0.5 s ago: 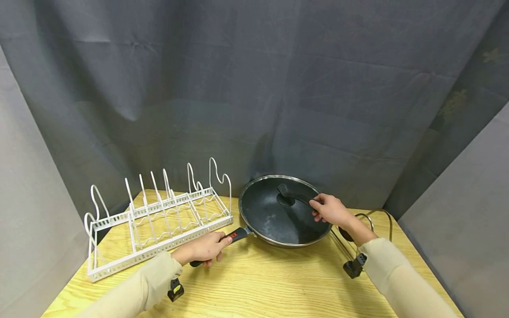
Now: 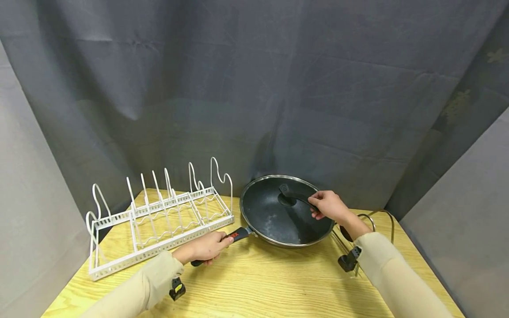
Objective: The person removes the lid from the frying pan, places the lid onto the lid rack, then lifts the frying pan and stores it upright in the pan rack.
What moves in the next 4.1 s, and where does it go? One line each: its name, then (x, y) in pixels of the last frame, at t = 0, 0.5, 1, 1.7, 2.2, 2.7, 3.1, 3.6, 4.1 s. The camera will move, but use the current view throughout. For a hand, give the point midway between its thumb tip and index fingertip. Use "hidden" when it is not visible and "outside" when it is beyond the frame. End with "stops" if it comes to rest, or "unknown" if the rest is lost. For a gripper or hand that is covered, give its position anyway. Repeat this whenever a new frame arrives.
right hand: (315, 199) (310, 197) (306, 199) (304, 199) (302, 198) (301, 198) stops

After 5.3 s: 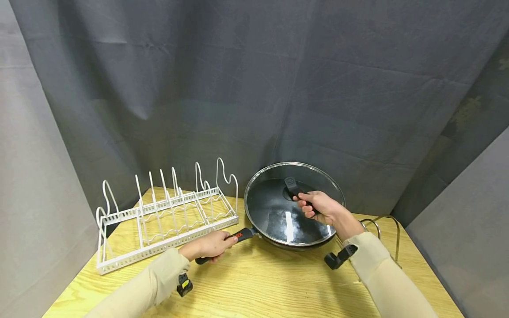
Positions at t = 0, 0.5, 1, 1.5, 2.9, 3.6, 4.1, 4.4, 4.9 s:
glass lid with black handle: (295, 202) (299, 198) (312, 195) (333, 192) (372, 199) (385, 195) (396, 194) (400, 194) (408, 192)
left hand: (242, 242) (242, 242) (242, 242) (245, 231) (292, 225) (311, 222) (317, 219) (321, 219) (325, 217)
right hand: (303, 196) (306, 195) (317, 195) (332, 197) (365, 207) (371, 205) (377, 205) (380, 204) (384, 205)

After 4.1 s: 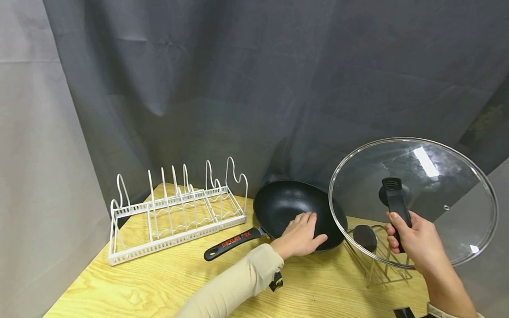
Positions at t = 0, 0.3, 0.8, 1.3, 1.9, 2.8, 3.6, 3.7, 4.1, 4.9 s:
glass lid with black handle: (410, 201) (415, 201) (424, 200) (436, 202) (445, 202) (459, 206) (460, 210) (461, 210) (449, 214) (436, 219)
left hand: (326, 222) (330, 223) (335, 221) (346, 222) (358, 228) (374, 233) stops
right hand: (390, 211) (393, 210) (398, 212) (407, 214) (415, 215) (424, 216) (426, 224) (426, 225) (420, 231) (409, 235)

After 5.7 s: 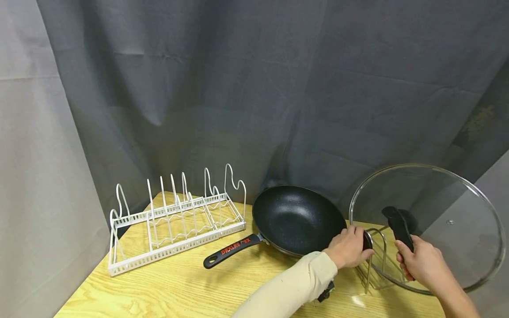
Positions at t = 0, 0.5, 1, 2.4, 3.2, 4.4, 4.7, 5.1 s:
glass lid with black handle: (425, 228) (420, 231) (415, 233) (403, 231) stops
left hand: (371, 239) (372, 239) (372, 238) (371, 239) (371, 238) (371, 238) (363, 234) (346, 230)
right hand: (401, 243) (398, 245) (395, 249) (385, 248) (385, 244) (386, 241) (389, 235) (389, 227)

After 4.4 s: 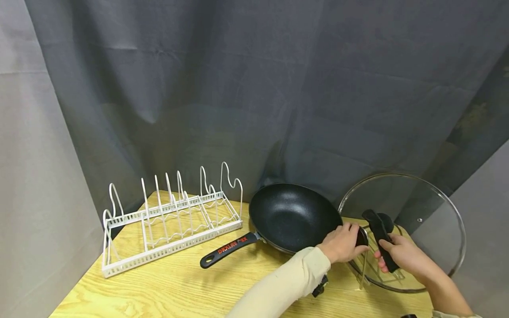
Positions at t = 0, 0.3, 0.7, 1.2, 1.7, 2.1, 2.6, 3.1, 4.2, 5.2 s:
left hand: (368, 235) (360, 231) (343, 228) (305, 240) (272, 243) (260, 239) (248, 239) (239, 245) (236, 252) (242, 262)
right hand: (382, 238) (385, 232) (386, 225) (363, 226) (331, 243) (312, 252) (288, 255) (268, 246) (253, 235) (254, 238)

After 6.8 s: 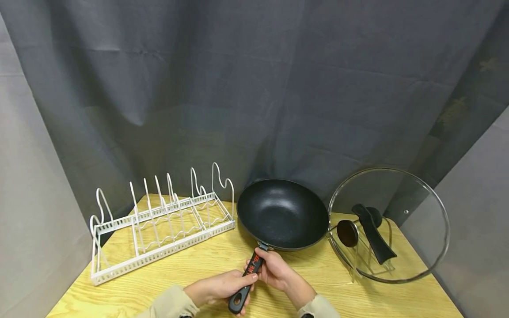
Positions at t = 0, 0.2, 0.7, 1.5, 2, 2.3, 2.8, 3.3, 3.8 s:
left hand: (263, 280) (265, 281) (269, 282) (275, 284) (278, 286) (282, 287) (288, 287) (292, 287) (297, 290)
right hand: (260, 249) (261, 250) (264, 251) (265, 254) (267, 253) (269, 254) (274, 255) (275, 255) (278, 256)

